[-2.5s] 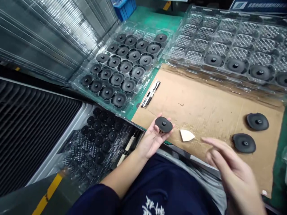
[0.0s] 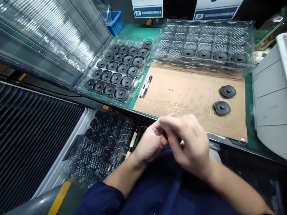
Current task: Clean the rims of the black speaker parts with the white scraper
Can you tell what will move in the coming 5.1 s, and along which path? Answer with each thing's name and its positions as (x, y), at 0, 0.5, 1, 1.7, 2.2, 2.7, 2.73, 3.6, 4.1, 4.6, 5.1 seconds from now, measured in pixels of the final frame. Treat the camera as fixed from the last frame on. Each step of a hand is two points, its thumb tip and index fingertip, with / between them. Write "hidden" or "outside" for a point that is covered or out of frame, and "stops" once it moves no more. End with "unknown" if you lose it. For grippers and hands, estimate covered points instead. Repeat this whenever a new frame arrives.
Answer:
white triangular scraper: hidden (174, 121) (181, 119) (188, 118) (182, 115) (174, 112) (175, 111) (193, 113) (190, 112) (187, 112) (183, 112)
black oval speaker part: (165, 134) (175, 136) (171, 124) (168, 113) (167, 119) (173, 121) (173, 121) (170, 118) (171, 121) (166, 115) (165, 112)
left hand: (172, 142)/(173, 117) (179, 140)/(180, 127) unknown
right hand: (173, 137)/(166, 128) (175, 128)/(165, 125) (172, 117)/(163, 111) (186, 119)/(183, 114) (174, 115)/(167, 110) (182, 115)/(169, 112) (182, 114)/(170, 111) (192, 117)/(188, 109) (178, 113)/(167, 110) (186, 114)/(183, 108) (168, 118)/(161, 109)

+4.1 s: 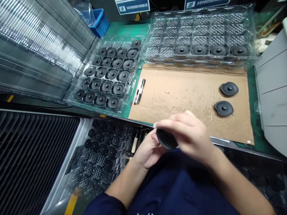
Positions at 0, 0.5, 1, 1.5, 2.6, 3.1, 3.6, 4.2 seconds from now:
white triangular scraper: (189, 121) (185, 119) (182, 118) stops
black oval speaker part: (167, 138) (161, 132) (159, 127) (163, 137) (167, 134) (160, 137) (85, 177) hidden
left hand: (162, 136)/(169, 128) (154, 136)/(162, 119) (158, 134)/(161, 117) (152, 138)/(166, 122) (172, 146)/(157, 119) (150, 135)/(156, 141) (91, 169)/(90, 168) (95, 166)/(91, 165)
right hand: (174, 130)/(161, 127) (185, 123)/(180, 115) (163, 137)/(154, 127) (182, 120)/(180, 114) (182, 138)/(178, 126) (169, 142)/(172, 149) (165, 139)/(165, 137) (163, 138)/(166, 137)

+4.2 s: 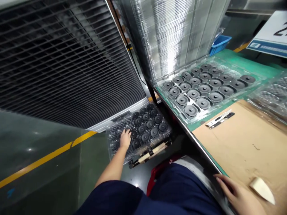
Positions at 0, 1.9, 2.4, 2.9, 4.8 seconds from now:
black oval speaker part: hidden hidden hidden (282, 140) outside

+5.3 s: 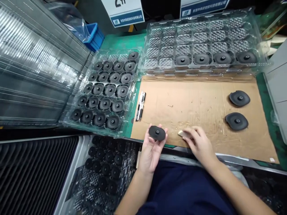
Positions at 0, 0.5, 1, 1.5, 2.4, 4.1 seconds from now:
white triangular scraper: (183, 134) (166, 135) (168, 129) (165, 136) (159, 125) hidden
black oval speaker part: (157, 133) (161, 131) (161, 130) (162, 130) (160, 130) (192, 186)
left hand: (152, 136)/(152, 126) (160, 133)/(157, 124) (159, 133)/(156, 124) (160, 133)/(158, 123) (160, 132)/(158, 122) (195, 183)/(194, 163)
right hand: (185, 137)/(183, 131) (170, 129)/(166, 128) (170, 132)/(165, 130) (165, 129)/(159, 128) (167, 123)/(161, 121) (200, 174)/(183, 166)

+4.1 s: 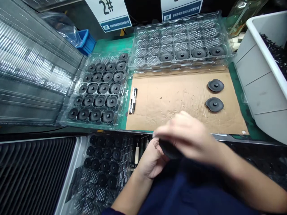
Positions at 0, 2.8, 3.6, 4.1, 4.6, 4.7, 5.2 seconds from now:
white triangular scraper: hidden hidden (179, 124) (171, 126) (158, 128) (173, 119) (186, 130)
black oval speaker part: (170, 148) (165, 140) (158, 132) (156, 137) (165, 142) (162, 144) (164, 144)
left hand: (171, 144)/(173, 134) (158, 137)/(168, 129) (146, 135)/(157, 120) (160, 139)/(160, 122) (152, 143)/(165, 129) (149, 145)/(164, 129) (157, 151)/(166, 129)
right hand: (171, 133)/(161, 131) (172, 135)/(158, 133) (179, 123)/(175, 122) (161, 139)/(152, 131) (171, 129)/(160, 127) (177, 122)/(168, 119) (188, 134)/(180, 128)

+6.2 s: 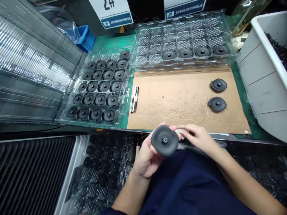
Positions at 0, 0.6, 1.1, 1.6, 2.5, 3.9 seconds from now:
white triangular scraper: (181, 132) (184, 124) (188, 115) (186, 116) (181, 117) (181, 117)
black oval speaker part: (165, 140) (165, 140) (166, 136) (165, 128) (169, 131) (181, 139)
left hand: (162, 148)/(165, 125) (165, 139)/(167, 129) (163, 142)/(167, 121) (171, 136)/(164, 117) (168, 139)/(157, 114) (188, 160)/(169, 115)
right hand: (183, 132)/(176, 129) (170, 134)/(158, 132) (189, 120)/(183, 111) (171, 144)/(158, 133) (188, 128)/(182, 123) (192, 144)/(195, 141)

